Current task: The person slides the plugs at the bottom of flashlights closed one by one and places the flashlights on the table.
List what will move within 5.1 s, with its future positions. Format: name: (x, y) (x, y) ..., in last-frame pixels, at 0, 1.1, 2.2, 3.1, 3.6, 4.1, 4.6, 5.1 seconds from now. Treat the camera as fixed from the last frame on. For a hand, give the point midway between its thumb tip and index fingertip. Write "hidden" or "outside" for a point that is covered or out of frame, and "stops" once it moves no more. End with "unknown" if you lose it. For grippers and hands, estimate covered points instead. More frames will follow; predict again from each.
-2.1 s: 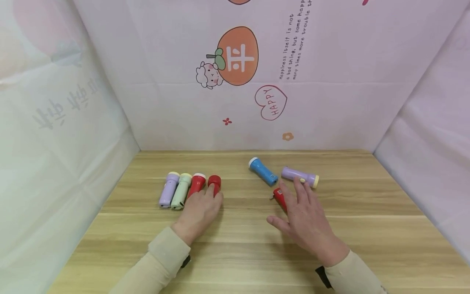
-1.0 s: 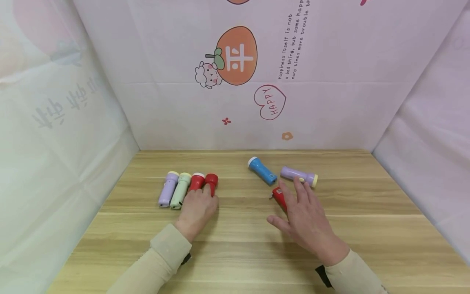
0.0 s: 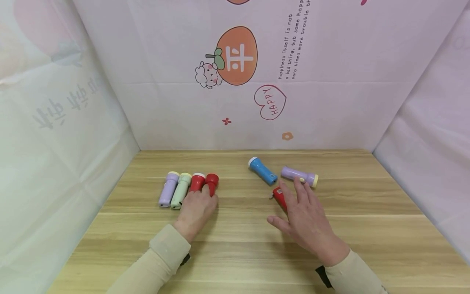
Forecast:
left hand: (212, 203) (212, 202) (230, 204) (232, 211) stops

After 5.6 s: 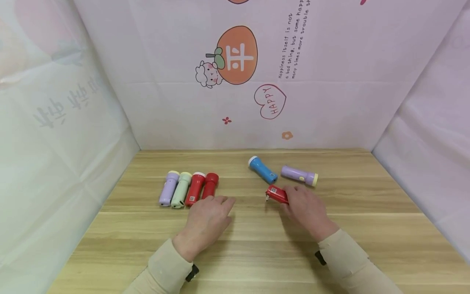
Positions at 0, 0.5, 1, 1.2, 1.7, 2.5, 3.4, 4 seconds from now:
red flashlight with white rim: (284, 198) (280, 198) (273, 200) (271, 201) (268, 204) (265, 207) stops
left hand: (237, 209) (242, 205) (246, 203) (249, 203) (256, 209) (260, 212) (262, 219) (263, 219)
right hand: (289, 198) (284, 198) (276, 202) (273, 203) (271, 206) (268, 209) stops

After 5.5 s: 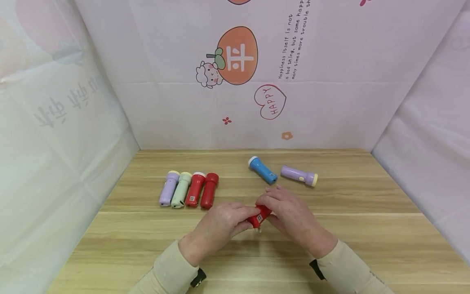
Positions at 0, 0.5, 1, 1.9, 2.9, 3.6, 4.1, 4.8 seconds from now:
left hand: (263, 220) (263, 221) (263, 220) (262, 216) (262, 214) (261, 212) stops

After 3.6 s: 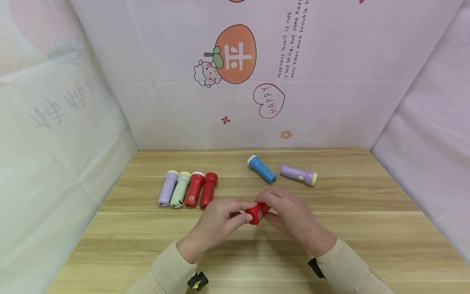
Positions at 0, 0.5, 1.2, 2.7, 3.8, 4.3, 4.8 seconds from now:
red flashlight with white rim: (262, 209) (262, 210) (260, 209) (257, 203) (245, 195) (235, 194) (230, 193)
left hand: (260, 212) (259, 212) (258, 211) (251, 208) (222, 212) unknown
right hand: (262, 211) (262, 212) (262, 208) (260, 204) (248, 201) (237, 196) (233, 198)

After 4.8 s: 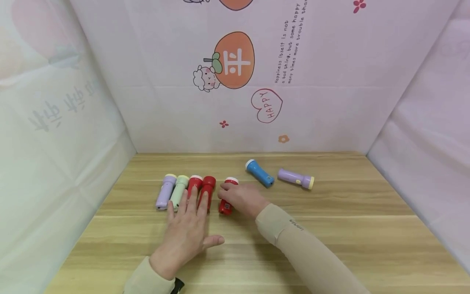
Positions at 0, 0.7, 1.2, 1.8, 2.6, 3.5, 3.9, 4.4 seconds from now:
right hand: (230, 201) (226, 203) (223, 201) (223, 200) (224, 199) (243, 177) (257, 169) (262, 173)

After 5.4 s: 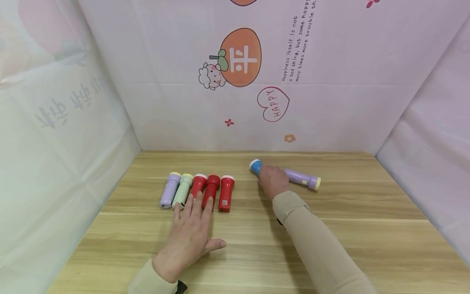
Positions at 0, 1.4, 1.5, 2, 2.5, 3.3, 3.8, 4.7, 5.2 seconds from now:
blue flashlight with white rim: (264, 173) (260, 175) (259, 175) (257, 176) (255, 176) (246, 181) (239, 188) (234, 193) (234, 195)
right hand: (267, 177) (264, 179) (264, 178) (260, 180) (259, 175) (248, 180) (241, 186) (236, 189) (235, 193)

